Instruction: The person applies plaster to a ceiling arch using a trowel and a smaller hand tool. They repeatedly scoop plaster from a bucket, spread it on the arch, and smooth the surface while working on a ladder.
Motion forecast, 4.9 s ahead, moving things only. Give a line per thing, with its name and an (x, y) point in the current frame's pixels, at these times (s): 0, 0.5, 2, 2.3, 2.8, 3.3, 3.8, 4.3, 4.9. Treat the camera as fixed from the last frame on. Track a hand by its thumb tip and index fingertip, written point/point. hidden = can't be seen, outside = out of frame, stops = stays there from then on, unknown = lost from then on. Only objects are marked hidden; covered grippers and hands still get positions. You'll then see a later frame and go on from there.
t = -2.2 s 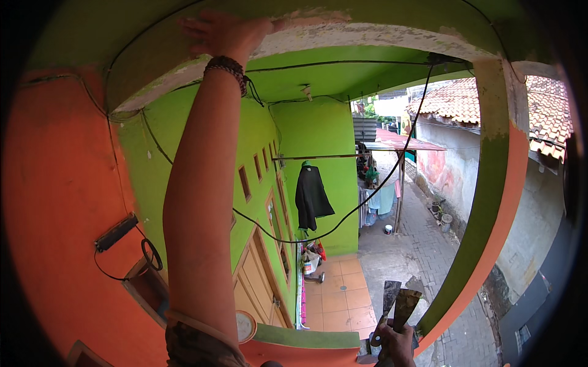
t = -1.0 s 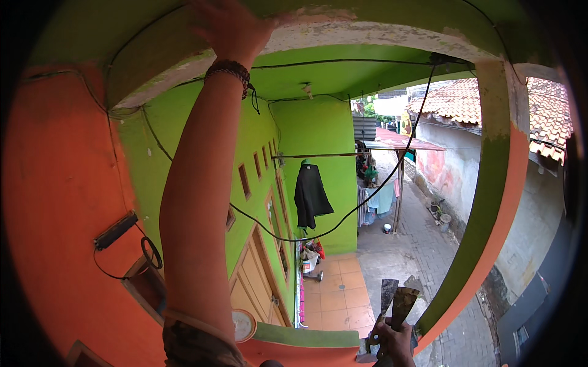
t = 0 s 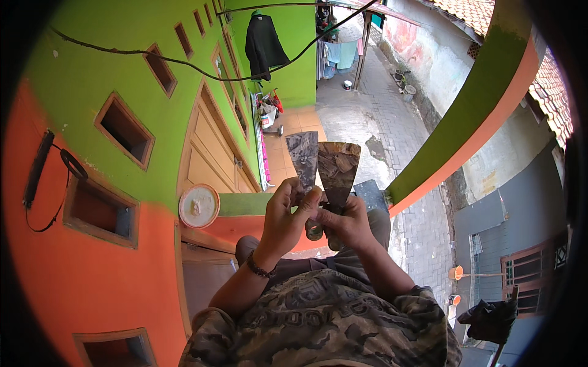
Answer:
narrow grey putty knife: (305, 165) (281, 178) (280, 210) (283, 213) (273, 193) (284, 195) (292, 212) (277, 213) (267, 204)
wide rusty putty knife: (337, 176) (329, 187) (313, 194) (311, 191) (335, 188) (321, 180) (305, 190) (318, 201) (313, 210)
left hand: (315, 191)/(311, 185) (242, 181)/(283, 172) (266, 231)/(277, 199) (262, 235)/(276, 205) (240, 207)/(271, 188) (257, 205)/(277, 188) (265, 211)/(289, 202) (252, 215)/(272, 199) (259, 212)/(254, 192)
right hand: (314, 211)/(314, 205) (293, 221)/(298, 211) (327, 213)/(328, 188) (325, 207)/(327, 184) (320, 213)/(312, 213) (332, 189)/(303, 207) (324, 198)/(307, 196) (331, 209)/(320, 213) (282, 241)/(284, 230)

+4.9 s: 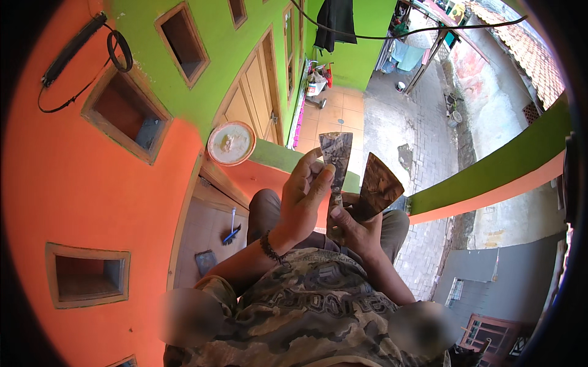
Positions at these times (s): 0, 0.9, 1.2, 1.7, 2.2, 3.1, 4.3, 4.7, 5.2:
narrow grey putty knife: (336, 165) (339, 185) (339, 179) (370, 177) (392, 175) (398, 172) (401, 170) stops
wide rusty putty knife: (377, 189) (382, 219) (375, 208) (396, 201) (413, 201) (419, 200) (422, 199) (420, 197) (421, 193)
left hand: (333, 170)/(325, 147) (332, 171)/(321, 153) (347, 157)/(341, 144) unknown
right hand: (335, 209)/(337, 198) (341, 228)/(347, 215) (343, 219)/(354, 197) (368, 213)/(367, 207) (386, 209)/(385, 203) (393, 209)/(393, 202) (395, 208)/(393, 202) (393, 208)/(392, 199) (393, 204)/(392, 197)

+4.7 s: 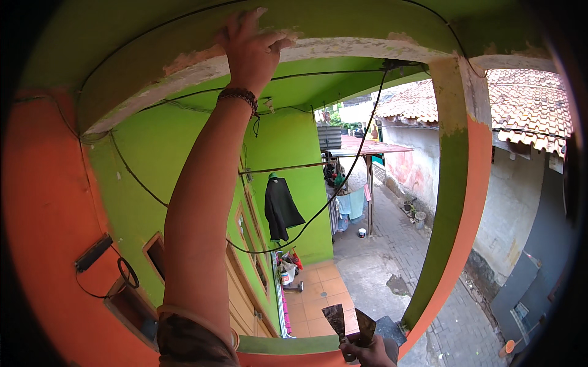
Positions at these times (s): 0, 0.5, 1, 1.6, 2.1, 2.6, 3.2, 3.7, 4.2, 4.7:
left hand: (283, 40)/(284, 39) (295, 39)/(296, 39) (286, 43)/(284, 39) (291, 40)/(292, 36) (281, 43)/(280, 38) (275, 43)/(274, 39) (264, 55)/(261, 42) (298, 62)/(279, 42) (266, 61)/(244, 44) (277, 76)/(259, 43)

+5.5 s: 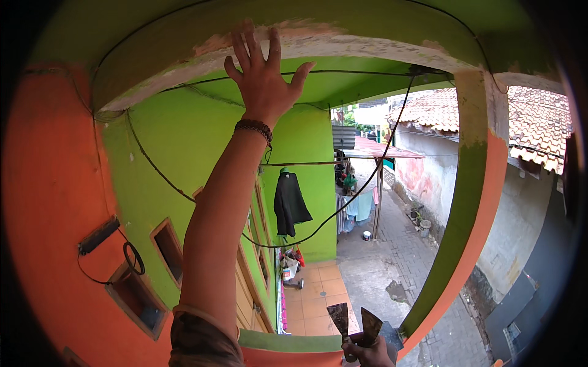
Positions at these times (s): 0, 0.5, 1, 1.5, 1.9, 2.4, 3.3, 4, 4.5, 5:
narrow grey putty knife: (340, 320) (342, 316) (340, 317) (341, 320) (342, 321) (345, 320) (350, 318) (352, 315) (356, 317) (365, 319)
wide rusty putty knife: (371, 326) (372, 322) (371, 323) (372, 326) (374, 327) (376, 325) (380, 322) (382, 322) (386, 323) (394, 324)
left hand: (308, 65)/(274, 32) (280, 62)/(248, 32) (227, 54)/(263, 50) (216, 51)/(255, 48) (219, 49)/(256, 49) (287, 47)/(245, 46) (292, 63)/(271, 24) (328, 71)/(308, 26) (333, 10)/(299, 32) outside/(316, 29)
right hand: (347, 346)/(347, 340) (348, 343)/(347, 337) (347, 343)/(346, 340) (345, 347)/(349, 341) (347, 349)/(350, 344) (350, 345)/(352, 342) (356, 342)/(355, 338) (358, 340)/(356, 337) (362, 340)/(360, 339) (368, 342)/(367, 340)

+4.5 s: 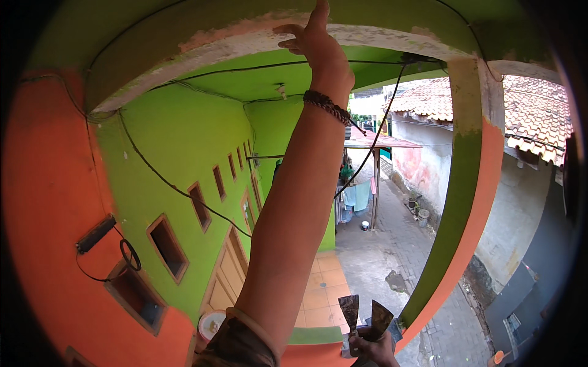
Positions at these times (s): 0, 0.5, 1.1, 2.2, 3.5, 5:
narrow grey putty knife: (350, 312) (358, 314) (351, 316) (267, 347) (261, 345) (216, 352)
wide rusty putty knife: (380, 318) (388, 320) (381, 320) (315, 344) (292, 337) (228, 329)
left hand: (316, 4)/(285, 28) outside/(302, 24) (171, 98)/(193, 84) (222, 328)/(264, 299) (257, 354)/(269, 358) (229, 342)/(231, 343)
right hand: (356, 336)/(354, 334) (362, 337)/(361, 335) (357, 338)/(356, 337) (295, 365)/(292, 360) (278, 358)/(281, 359) (238, 334)/(235, 330)

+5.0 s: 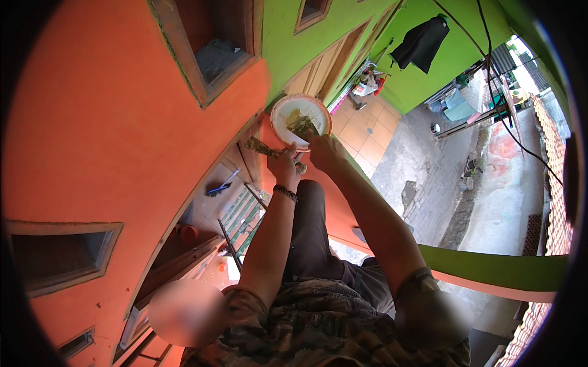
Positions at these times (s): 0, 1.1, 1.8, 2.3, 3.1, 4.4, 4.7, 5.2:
narrow grey putty knife: (264, 149) (277, 151) (283, 140) (295, 149) (306, 174) (325, 184) (312, 172) (291, 189)
wide rusty putty knife: (306, 130) (311, 132) (334, 137) (339, 174) (349, 192) (359, 215) (384, 225) (499, 151)
small orange-rimmed plaster bucket: (300, 122) (302, 121) (308, 128) (325, 156) (346, 173) (363, 226) (363, 215) (342, 227)
left hand: (290, 144)/(291, 146) (308, 149)/(300, 153) (315, 152)/(305, 152) (312, 180)/(304, 172) (320, 201)/(308, 201) (325, 228)/(321, 217) (324, 218)/(315, 207) (302, 221)/(297, 214)
right hand: (315, 146)/(312, 136) (317, 152)/(319, 147) (346, 136)/(349, 142) (356, 175)/(358, 183) (368, 204)/(359, 215) (374, 225)/(371, 239) (395, 236)/(386, 248) (493, 202)/(477, 189)

